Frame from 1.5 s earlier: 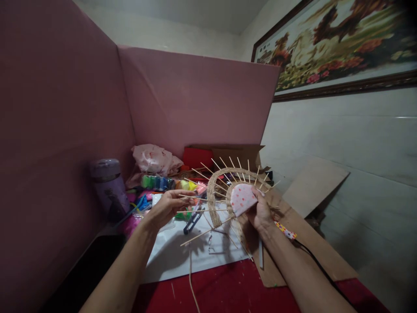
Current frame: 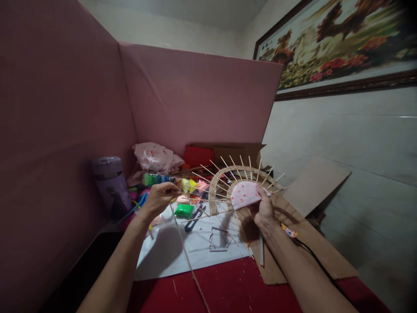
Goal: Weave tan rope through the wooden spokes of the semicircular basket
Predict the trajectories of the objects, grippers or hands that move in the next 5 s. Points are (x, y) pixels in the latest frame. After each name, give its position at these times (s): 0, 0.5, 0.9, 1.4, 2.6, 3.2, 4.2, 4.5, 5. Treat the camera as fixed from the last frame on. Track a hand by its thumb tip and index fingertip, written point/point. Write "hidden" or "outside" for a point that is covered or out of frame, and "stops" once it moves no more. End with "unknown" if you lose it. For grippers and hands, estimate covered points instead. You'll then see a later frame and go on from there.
semicircular basket with wooden spokes: (242, 188) (242, 188) (243, 188) (244, 187) (239, 189) (239, 191) (235, 197) stops
tan rope: (184, 247) (183, 248) (184, 248) (184, 247) (184, 254) (184, 248) (181, 258) (181, 260) (189, 260)
left hand: (182, 193)/(180, 194) (182, 191)/(182, 191) (182, 190)/(181, 191) (181, 190)/(179, 192) (188, 191)/(188, 193) (179, 187)/(181, 187) (196, 195)/(196, 198) (198, 196)/(198, 199) (186, 190)/(186, 190)
right hand: (256, 186)/(255, 186) (256, 185)/(255, 186) (257, 185)/(255, 185) (259, 187)/(257, 185) (253, 187)/(252, 186) (252, 188)/(252, 186) (246, 189)/(246, 188) stops

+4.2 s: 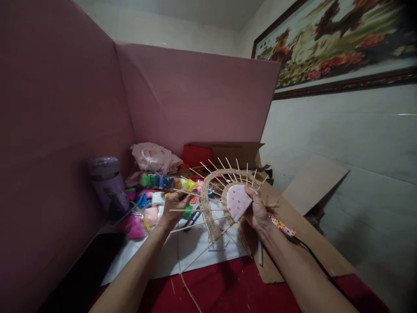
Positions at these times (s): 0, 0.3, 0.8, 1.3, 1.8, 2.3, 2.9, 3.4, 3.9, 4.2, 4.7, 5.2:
semicircular basket with wooden spokes: (233, 197) (232, 197) (233, 199) (233, 200) (235, 202) (231, 198) (226, 185) (228, 185) (235, 182) stops
tan rope: (179, 259) (179, 261) (187, 261) (185, 252) (181, 258) (190, 261) (214, 261) (227, 257) (234, 256) stops
left hand: (194, 195)/(194, 198) (196, 196)/(196, 199) (184, 190)/(184, 190) (176, 186)/(179, 187) (183, 192)/(184, 192) (200, 202)/(201, 202) (218, 213)/(221, 217) (224, 218)/(223, 227) (193, 190)/(194, 192) (193, 191)/(195, 196) (191, 189)/(196, 196) (192, 189)/(197, 200)
right hand: (244, 189)/(244, 188) (243, 189)/(243, 188) (242, 189)/(241, 188) (241, 190)/(241, 190) (241, 191)/(239, 190) (238, 192)/(236, 189) (237, 191)/(233, 188) (236, 194)/(234, 189) (243, 190)/(242, 186) stops

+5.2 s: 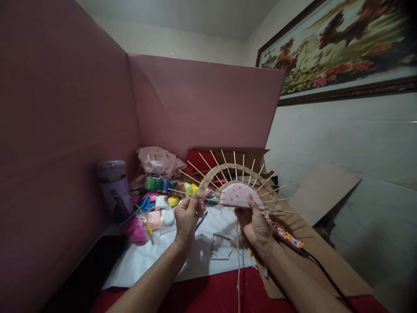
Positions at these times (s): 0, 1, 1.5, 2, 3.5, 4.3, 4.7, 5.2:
semicircular basket with wooden spokes: (239, 189) (238, 188) (234, 194) (213, 206) (184, 198) stops
tan rope: (238, 265) (239, 264) (229, 273) (217, 284) (254, 263) (248, 255) stops
left hand: (196, 194)/(201, 205) (197, 195)/(198, 202) (221, 209)/(225, 214) (199, 191)/(207, 189) (181, 188)/(182, 184) (180, 187)/(182, 184) stops

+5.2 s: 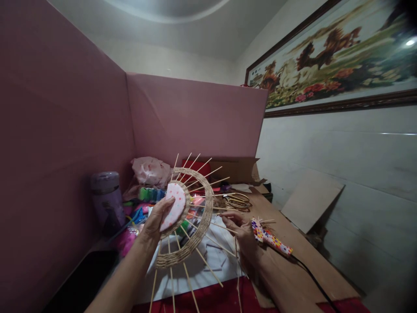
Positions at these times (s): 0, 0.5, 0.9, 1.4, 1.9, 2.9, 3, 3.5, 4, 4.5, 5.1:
semicircular basket with wooden spokes: (179, 209) (174, 202) (174, 202) (176, 204) (179, 205) (172, 197) (172, 198) (174, 197) (176, 198) (170, 198) (177, 197)
tan rope: (237, 266) (243, 264) (243, 268) (242, 283) (243, 285) (246, 273) (248, 275) (248, 283) (248, 283) (247, 280) (245, 286)
left hand: (175, 200)/(179, 195) (169, 196)/(168, 191) (168, 195)/(166, 190) (170, 197)/(171, 193) (174, 198)/(176, 194) (171, 197)/(172, 194) (172, 197)/(172, 194) (174, 197)/(173, 194) (177, 198)/(174, 195) (170, 197)/(171, 194) (179, 202)/(178, 197)
right hand: (223, 219)/(222, 218) (229, 215)/(226, 218) (226, 223)/(221, 221) (219, 228)/(214, 226) (218, 226)/(213, 223) (223, 219)/(219, 220) (224, 219)/(220, 220) (220, 229)/(215, 223) (218, 234)/(212, 228) (222, 227)/(216, 226) (214, 233)/(214, 243)

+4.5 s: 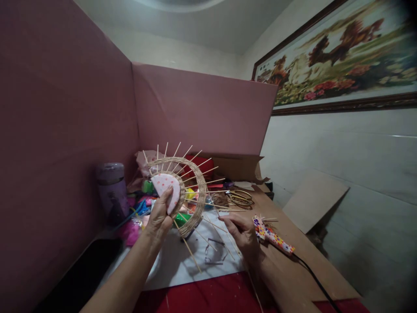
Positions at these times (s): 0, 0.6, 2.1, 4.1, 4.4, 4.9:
semicircular basket with wooden spokes: (174, 191) (181, 191) (188, 163) hidden (190, 186) (189, 186)
tan rope: (249, 274) (247, 279) (256, 274) (259, 287) (258, 286) (242, 273)
left hand: (173, 190)/(174, 188) (182, 195)/(181, 190) (191, 166)/(193, 165) unknown
right hand: (226, 222)/(219, 220) (217, 227)/(216, 237) (226, 219)/(220, 209) (221, 222)/(221, 227) (225, 219)/(222, 222) (225, 221)/(221, 221)

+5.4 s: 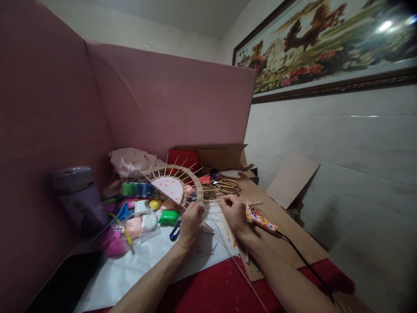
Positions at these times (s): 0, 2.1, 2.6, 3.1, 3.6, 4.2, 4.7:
semicircular basket with wooden spokes: (173, 184) (175, 185) (172, 175) (166, 169) (159, 168) (164, 167) (168, 168)
tan rope: (233, 259) (240, 263) (236, 266) (238, 265) (238, 260) (238, 267) (238, 268)
left hand: (201, 211)/(204, 215) (180, 191)/(176, 189) (178, 186)/(174, 184) (172, 179)/(169, 178) (164, 176)/(162, 175) (168, 175)/(167, 175) (172, 174)/(172, 176)
right hand: (222, 201)/(220, 203) (205, 214)/(206, 218) (203, 222)/(200, 224) (207, 216)/(204, 217) (220, 209)/(215, 208) (211, 216)/(206, 215) (208, 217)/(203, 214)

